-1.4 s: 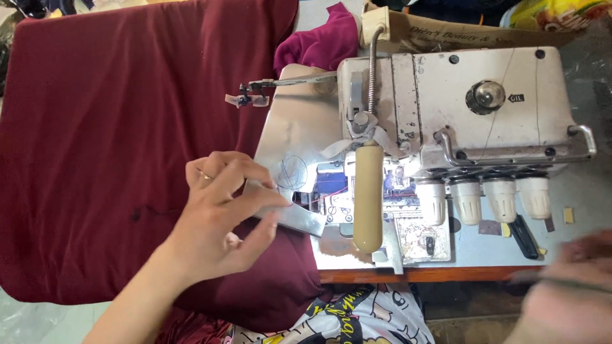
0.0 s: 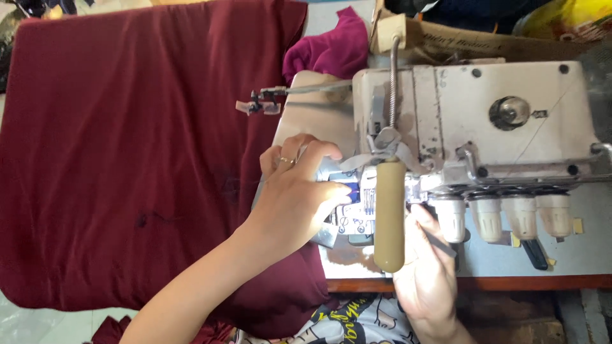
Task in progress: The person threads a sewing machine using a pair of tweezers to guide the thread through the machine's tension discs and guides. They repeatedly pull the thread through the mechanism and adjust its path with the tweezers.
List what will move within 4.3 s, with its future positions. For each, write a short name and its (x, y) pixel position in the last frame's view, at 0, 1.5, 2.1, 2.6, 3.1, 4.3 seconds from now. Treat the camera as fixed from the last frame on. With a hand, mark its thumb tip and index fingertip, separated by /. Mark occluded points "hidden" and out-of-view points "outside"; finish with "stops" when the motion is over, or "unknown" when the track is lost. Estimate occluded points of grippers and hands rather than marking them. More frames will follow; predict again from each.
metal tweezers: (430, 237) (428, 280) (452, 302) hidden hidden (570, 309)
hinged steel cloth plate: (306, 129) (311, 161) stops
thin red thread: hidden hidden (437, 253) (416, 291) hidden (466, 281)
left hand: (335, 196)/(331, 206) (333, 166)/(328, 173) (421, 246)/(420, 240) outside outside (447, 277)/(430, 261)
right hand: (417, 227)/(414, 208) (423, 261)/(412, 257) (462, 343)/(454, 338) (410, 277)/(404, 278) outside (521, 297)/(531, 267)

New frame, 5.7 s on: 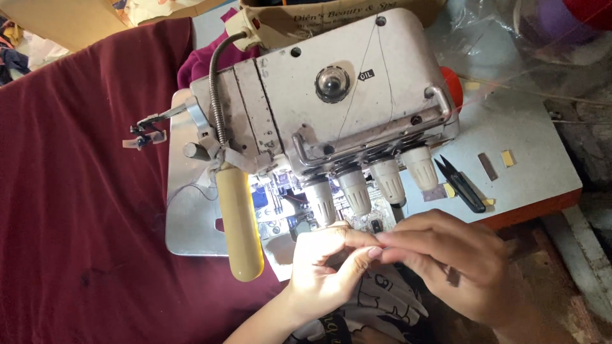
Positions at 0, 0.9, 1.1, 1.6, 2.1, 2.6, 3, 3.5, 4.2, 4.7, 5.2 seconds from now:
metal tweezers: (452, 274) (453, 240) (472, 267) (408, 235) (420, 227) (398, 222) (370, 216) stops
thin red thread: (381, 248) (385, 234) (363, 222) (350, 214) (334, 206) (320, 200) (310, 195) stops
left hand: (377, 248)/(379, 246) (369, 234)/(378, 242) (351, 223)/(360, 218) (341, 226)/(344, 218) (349, 233)/(349, 209) (255, 254)/(242, 264) (249, 210)/(256, 200) stops
right hand: (385, 265)/(385, 235) (414, 230)/(396, 227) (542, 281)/(439, 251) (392, 236)/(393, 224) (395, 223)/(396, 216) (372, 216)/(372, 212) (360, 215)/(357, 206) (359, 211)/(361, 204) (356, 210)/(355, 202) (360, 213)/(363, 201) (359, 213)/(363, 202)

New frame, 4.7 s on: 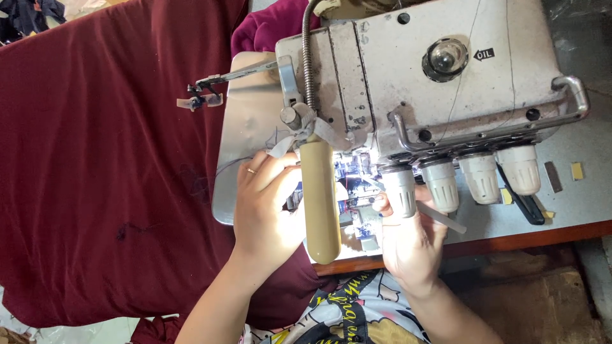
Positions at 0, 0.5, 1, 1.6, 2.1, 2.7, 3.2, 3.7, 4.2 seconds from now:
metal tweezers: (419, 206) (419, 208) (420, 208) (420, 209) (410, 202) (424, 225) (409, 245) (414, 245) (418, 245)
left hand: (296, 189)/(306, 177) (297, 189)/(306, 177) (299, 188)/(309, 178) (298, 180)/(303, 178) (306, 188)/(312, 177) (301, 172)/(301, 174) (306, 177)/(307, 168) (277, 156)/(280, 151) (208, 161)/(202, 153)
right hand: (409, 207)/(415, 195) (407, 207)/(414, 196) (404, 208)/(410, 193) (404, 207)/(408, 198) (407, 210)/(390, 178) (402, 221)/(407, 208) (382, 239)/(382, 232) (389, 241)/(389, 234) (397, 244)/(395, 237)

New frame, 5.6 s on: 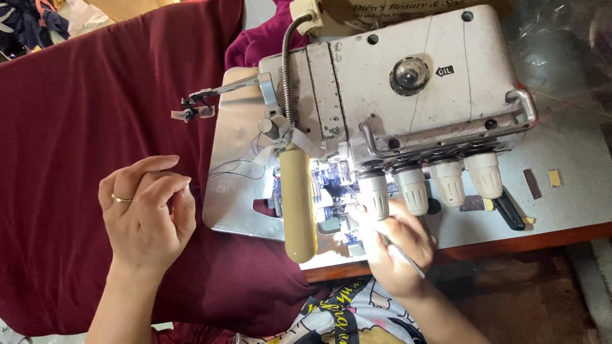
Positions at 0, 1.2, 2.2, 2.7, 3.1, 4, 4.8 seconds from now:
metal tweezers: (394, 247) hidden (397, 252) (389, 246) (423, 274) (495, 261) (454, 206)
hinged steel cloth plate: (243, 158) (243, 158) (243, 158) (243, 158) (254, 157) (260, 161) (260, 161)
sewing machine front cover: (359, 239) (359, 239) (359, 239) (359, 239) (359, 239) (359, 239) (403, 194)
thin red thread: hidden hidden (281, 183) (286, 187) (248, 181) (227, 206) (216, 193)
left hand: (183, 185)/(180, 180) (71, 200)/(87, 197) (200, 207)/(198, 187) (268, 180)/(271, 186) (233, 172)/(236, 182) (195, 219)/(194, 210) (371, 256)/(397, 266)
right hand: (368, 218)/(368, 221) (381, 212)/(375, 190) (371, 225)/(373, 225) (369, 232)/(369, 229) (395, 249)/(397, 242) (477, 290)/(462, 269) (422, 186)/(443, 208)

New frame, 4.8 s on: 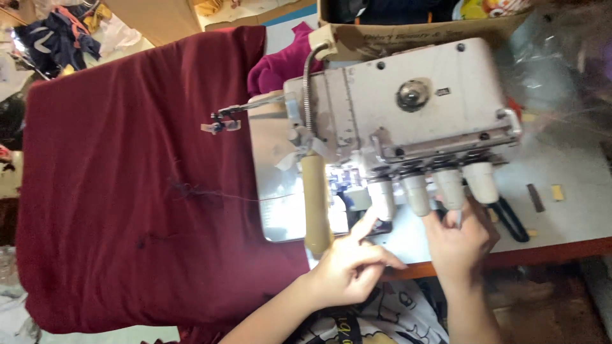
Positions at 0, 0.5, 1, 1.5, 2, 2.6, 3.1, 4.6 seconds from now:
metal tweezers: (457, 218) (459, 215) (439, 233) (404, 262) (384, 262) (383, 247) (377, 242) (402, 248)
sewing machine front cover: (406, 203) (405, 199) (411, 197) (397, 193) stops
left hand: (377, 261)/(401, 271) (370, 262)/(392, 249) (369, 273)/(403, 275) (299, 237)/(301, 231) (308, 202)/(300, 186) (310, 202)/(301, 184) (310, 200)/(302, 187) (299, 200)/(299, 204)
right hand: (427, 199)/(447, 219) (427, 201)/(433, 201) (438, 211)/(438, 201) (472, 316)/(397, 264) (360, 241)/(361, 237) (370, 227)/(366, 219) (369, 242)/(352, 225) (379, 237)/(375, 235)

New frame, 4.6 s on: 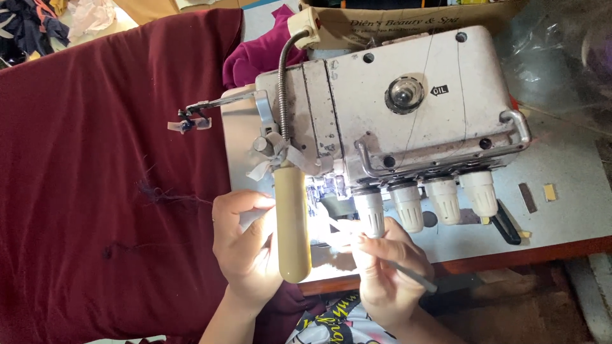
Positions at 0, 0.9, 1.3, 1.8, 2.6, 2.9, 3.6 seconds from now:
metal tweezers: (387, 261) (367, 279) (358, 258) (368, 272) (336, 280) (344, 280) hidden
left hand: (275, 209)/(274, 215) (283, 284)/(289, 287) (271, 294)/(286, 301) (279, 217)/(275, 223) (290, 286)/(299, 310) unknown
right hand: (363, 248)/(359, 247) (370, 272)/(345, 271) (318, 259)/(321, 284) (329, 266)/(321, 267) (324, 280)/(313, 294) (314, 290)/(302, 297) (485, 310)/(433, 318)

